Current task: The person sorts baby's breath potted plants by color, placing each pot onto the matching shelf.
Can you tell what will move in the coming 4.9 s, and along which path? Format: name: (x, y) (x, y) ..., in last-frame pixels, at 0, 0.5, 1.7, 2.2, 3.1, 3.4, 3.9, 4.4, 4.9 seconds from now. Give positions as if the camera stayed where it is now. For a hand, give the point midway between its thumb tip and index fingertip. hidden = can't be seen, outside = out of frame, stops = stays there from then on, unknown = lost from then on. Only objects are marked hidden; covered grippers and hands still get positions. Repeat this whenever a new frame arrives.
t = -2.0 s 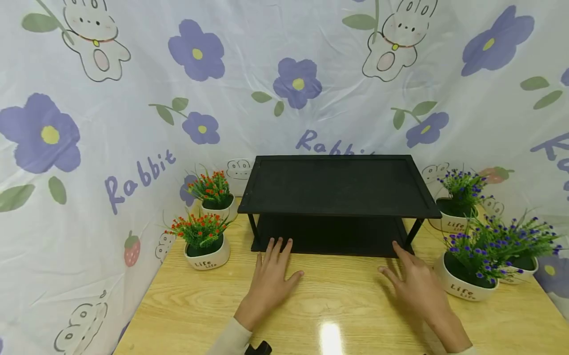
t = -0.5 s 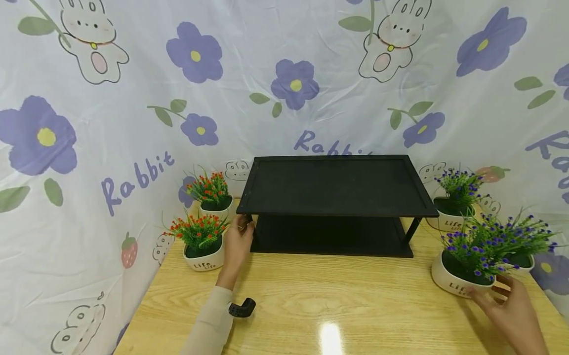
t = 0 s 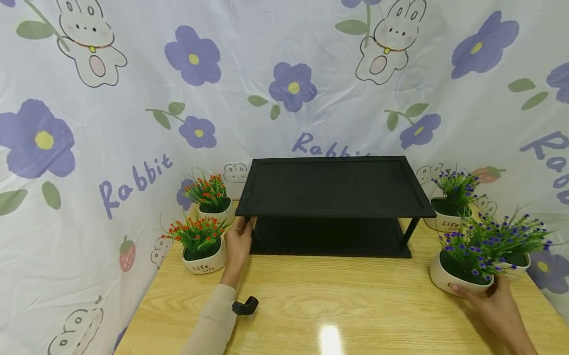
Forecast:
purple flower plant in white pot: (463, 266) (463, 269) (483, 252) (494, 226) (460, 183) (437, 170) (386, 154) (334, 150) (297, 152)
right hand: (456, 266) (452, 262) (484, 254) (495, 228) (461, 184) (437, 171) (386, 154) (332, 149) (296, 151)

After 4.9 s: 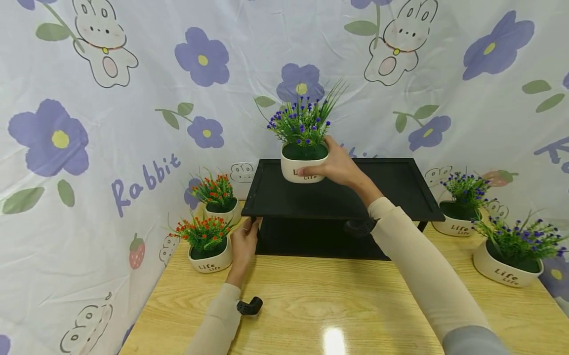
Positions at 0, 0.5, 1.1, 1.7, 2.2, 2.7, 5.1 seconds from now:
purple flower plant in white pot: (304, 153) (283, 162) (283, 166) stops
right hand: (303, 152) (280, 163) (279, 167) (297, 164) (345, 169) (399, 182) (523, 252)

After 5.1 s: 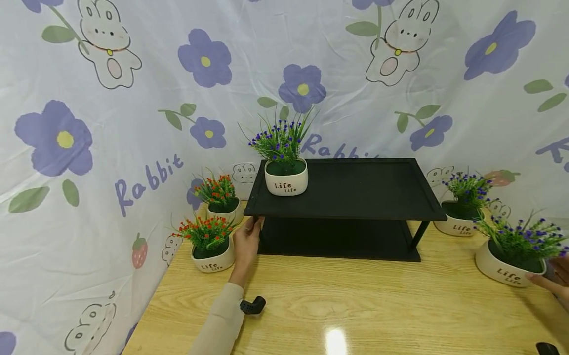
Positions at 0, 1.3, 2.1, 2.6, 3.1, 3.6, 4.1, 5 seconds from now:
purple flower plant in white pot: (514, 257) (512, 258) (513, 257) (517, 249) (517, 233) (508, 209) (490, 188) (427, 158)
right hand: (525, 252) (515, 263) (514, 259) (517, 249) (517, 234) (509, 212) (491, 190) (426, 159)

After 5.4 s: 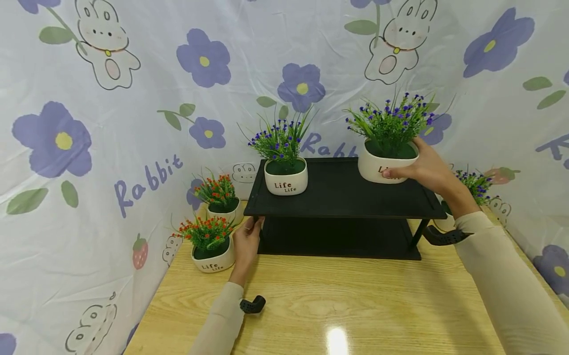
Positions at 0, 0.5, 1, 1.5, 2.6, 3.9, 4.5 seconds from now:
purple flower plant in white pot: (389, 151) (359, 152) (344, 159) (340, 164) stops
right hand: (388, 151) (357, 152) (341, 159) (337, 166) (346, 158) (458, 170) (490, 181)

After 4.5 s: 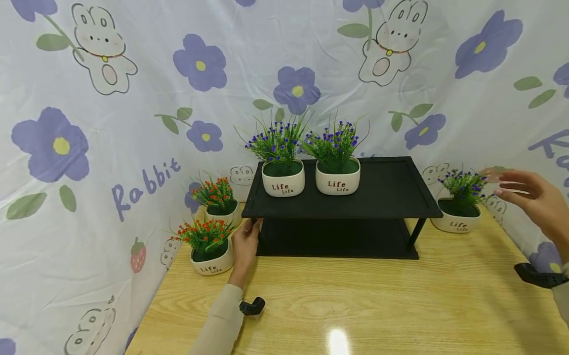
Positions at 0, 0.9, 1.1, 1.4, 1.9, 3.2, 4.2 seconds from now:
purple flower plant in white pot: (457, 206) (457, 206) (457, 206) (457, 206) (458, 207) hidden (472, 207)
right hand: (484, 180) (477, 203) (473, 209) (465, 212) (456, 210) unknown

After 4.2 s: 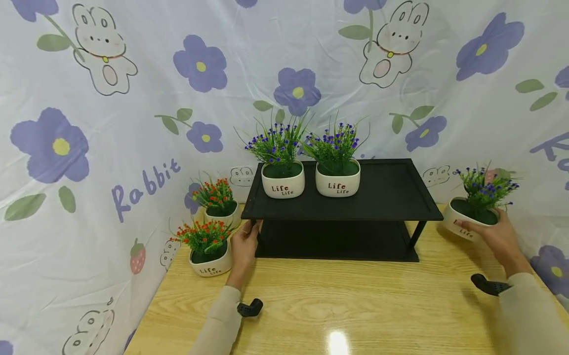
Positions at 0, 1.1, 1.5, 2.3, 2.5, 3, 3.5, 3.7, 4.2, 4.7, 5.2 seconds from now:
purple flower plant in white pot: (473, 210) (473, 181) (468, 171) (430, 159) (420, 158) (402, 163) (398, 167) stops
right hand: (468, 212) (471, 181) (466, 171) (427, 158) (417, 158) (397, 160) unknown

